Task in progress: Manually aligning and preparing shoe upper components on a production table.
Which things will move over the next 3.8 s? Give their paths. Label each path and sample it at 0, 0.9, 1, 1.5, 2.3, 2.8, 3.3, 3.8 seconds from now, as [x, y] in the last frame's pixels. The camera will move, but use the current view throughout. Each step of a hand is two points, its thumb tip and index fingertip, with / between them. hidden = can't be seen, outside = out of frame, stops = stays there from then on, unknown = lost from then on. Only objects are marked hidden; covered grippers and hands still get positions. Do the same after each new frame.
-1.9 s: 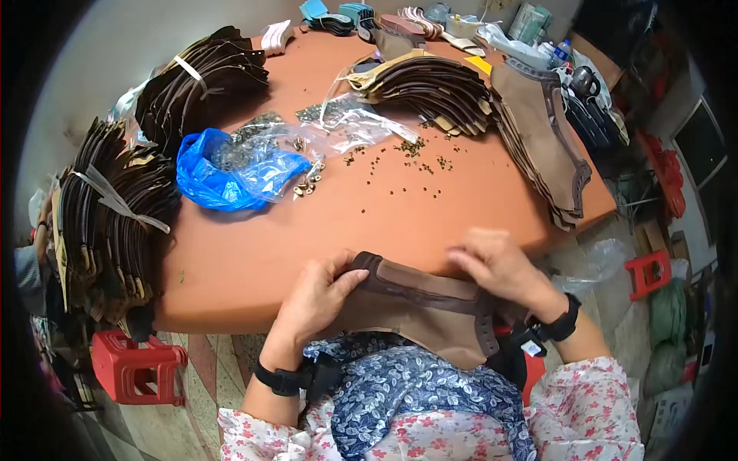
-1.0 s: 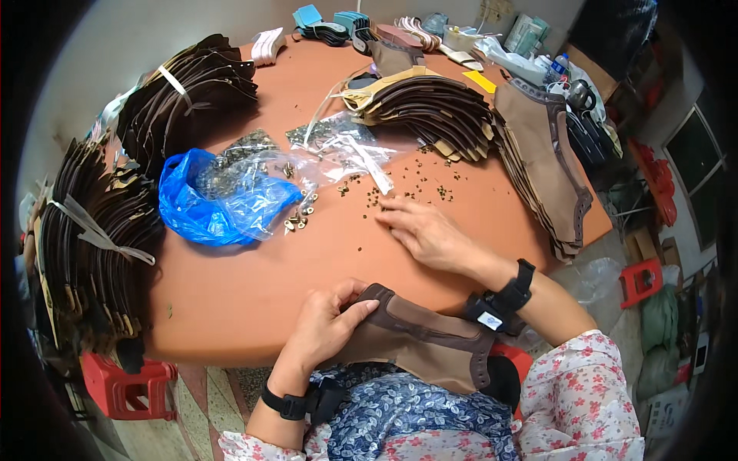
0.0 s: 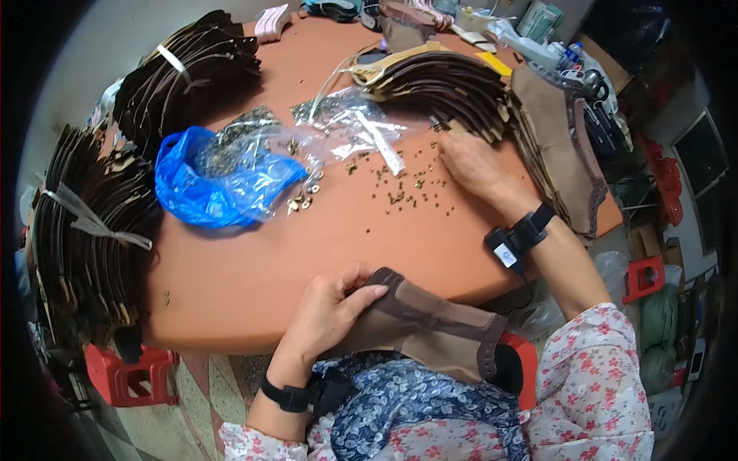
right hand: [444, 153]/[446, 150] [452, 237]/[448, 230] [453, 236]/[449, 230] [441, 235]/[441, 231] [442, 231]/[439, 226] [444, 231]/[443, 228] [445, 233]/[450, 229] [449, 246]/[454, 241]

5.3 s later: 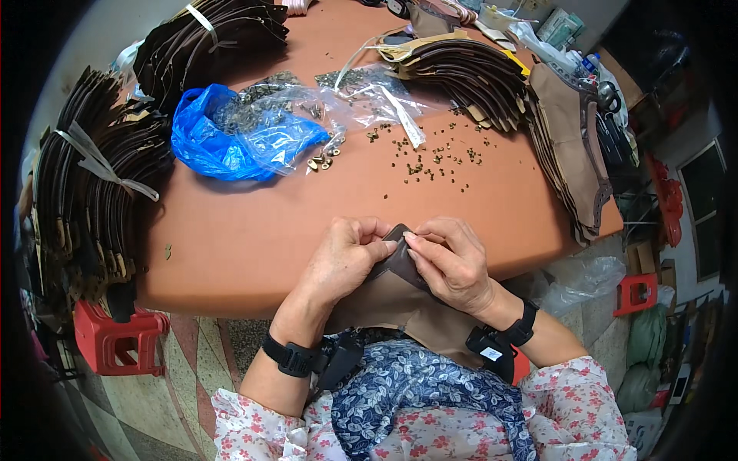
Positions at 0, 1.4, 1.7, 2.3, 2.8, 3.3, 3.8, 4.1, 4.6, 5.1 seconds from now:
brown shoe upper with dark trim: [415, 304] [417, 307] [419, 307] [419, 304] [419, 302] [421, 301] [422, 303] [426, 302] [440, 302] [443, 303]
left hand: [394, 243]/[402, 242] [390, 242]/[398, 238] [390, 241]/[397, 236] [393, 242]/[399, 242] [393, 243]/[399, 241] [390, 245]/[397, 238] [390, 245]/[396, 236] [393, 260]/[398, 256] [404, 255]/[403, 259] [402, 254]/[399, 257]
right hand: [416, 252]/[412, 239] [415, 261]/[410, 236] [419, 256]/[415, 240] [418, 241]/[422, 236] [414, 241]/[420, 236] [410, 241]/[418, 236] [402, 243]/[406, 239] [414, 245]/[419, 243] [486, 176]/[482, 175] [461, 163]/[465, 161]

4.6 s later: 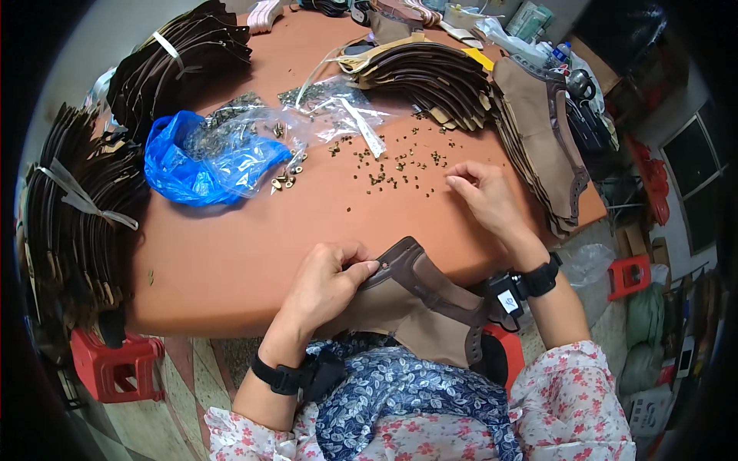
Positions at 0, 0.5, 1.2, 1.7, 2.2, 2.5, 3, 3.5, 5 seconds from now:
brown shoe upper with dark trim: [413, 309] [417, 310] [413, 306] [414, 309] [415, 309] [415, 309] [417, 308] [463, 298] [393, 270]
left hand: [372, 266]/[373, 269] [370, 264]/[368, 268] [375, 267]/[380, 266] [386, 271]/[392, 261] [385, 275]/[389, 264] [385, 276]/[386, 267] [378, 272]/[382, 269] [365, 334]/[365, 312] [360, 246]/[362, 229]
right hand: [452, 179]/[449, 178] [426, 168]/[430, 165] [413, 259]/[417, 254] [413, 261]/[418, 258] [403, 265]/[405, 251] [405, 264]/[401, 256] [466, 266]/[468, 250] [521, 282]/[520, 268] [476, 186]/[480, 187]

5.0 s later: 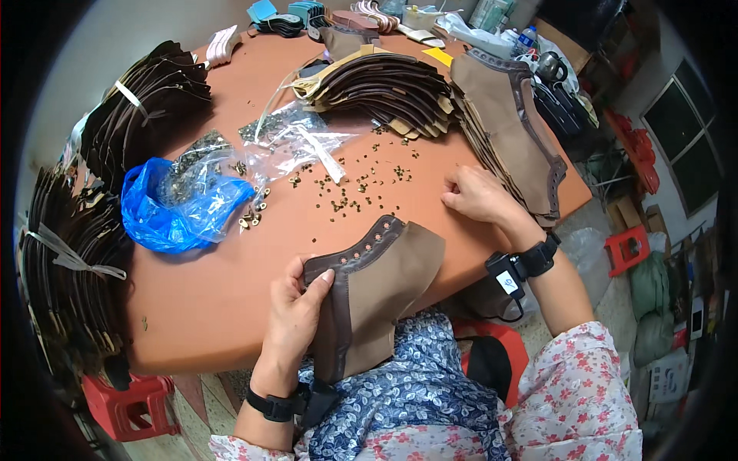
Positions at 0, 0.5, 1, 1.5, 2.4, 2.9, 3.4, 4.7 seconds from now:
brown shoe upper with dark trim: [367, 294] [369, 294] [368, 294] [368, 295] [371, 292] [359, 307] [359, 313] [364, 310]
left hand: [330, 274]/[331, 256] [328, 271]/[329, 256] [329, 272]/[330, 258] [330, 271]/[331, 257] [334, 268]/[336, 256] [330, 275]/[337, 262] [332, 277]/[340, 262] [332, 277]/[343, 270]
right hand: [448, 193]/[454, 192] [459, 194]/[457, 192] [447, 193]/[451, 189] [458, 189]/[459, 188] [455, 197]/[460, 194] [362, 272]/[370, 265] [347, 271]/[355, 267] [352, 268]/[355, 254]

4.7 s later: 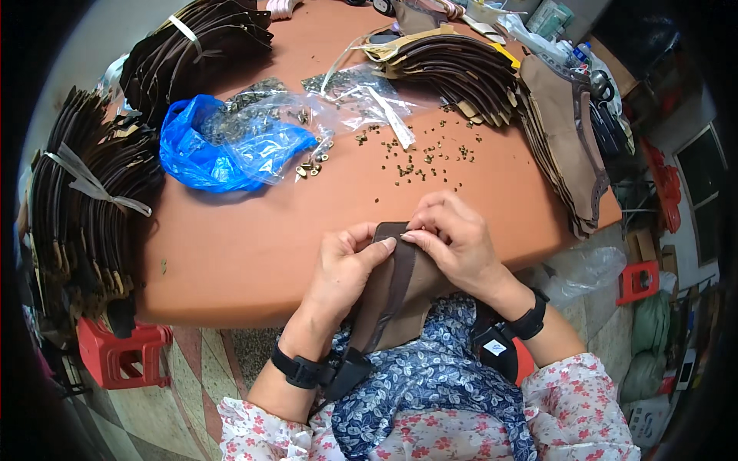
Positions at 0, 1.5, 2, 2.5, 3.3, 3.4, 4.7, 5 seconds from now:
right hand: [411, 236]/[417, 221] [403, 237]/[407, 229] [408, 236]/[404, 226] [403, 238]/[404, 230] [473, 153]/[475, 147] [473, 152]/[475, 148] [402, 240]/[410, 232] [400, 229]/[407, 219]

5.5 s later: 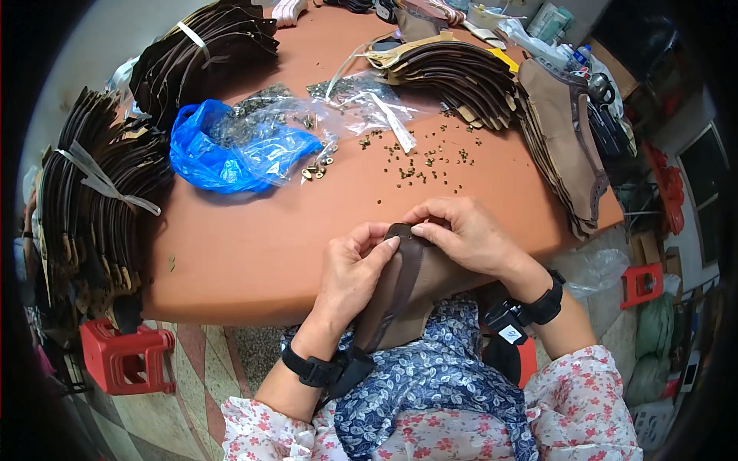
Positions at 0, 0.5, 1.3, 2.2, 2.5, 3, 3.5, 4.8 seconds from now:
brown shoe upper with dark trim: [427, 278] [429, 291] [592, 102] [569, 110] stops
brown shoe upper with dark trim: [443, 43] [443, 43] [443, 43] [446, 48] [441, 48] [440, 26] [465, 174] [417, 306]
left hand: [394, 240]/[399, 232] [395, 246]/[402, 238] [333, 221]/[340, 206] [376, 246]/[375, 239] [376, 248]/[374, 240] [375, 244]/[372, 237] [315, 229]/[328, 193] [416, 252]/[414, 256]
right hand: [416, 229]/[408, 221] [414, 242]/[414, 230] [637, 152]/[635, 154] [489, 52]/[494, 53] [477, 50]/[480, 50] [487, 0]/outside [552, 169]/[538, 151] [468, 286]/[466, 273]

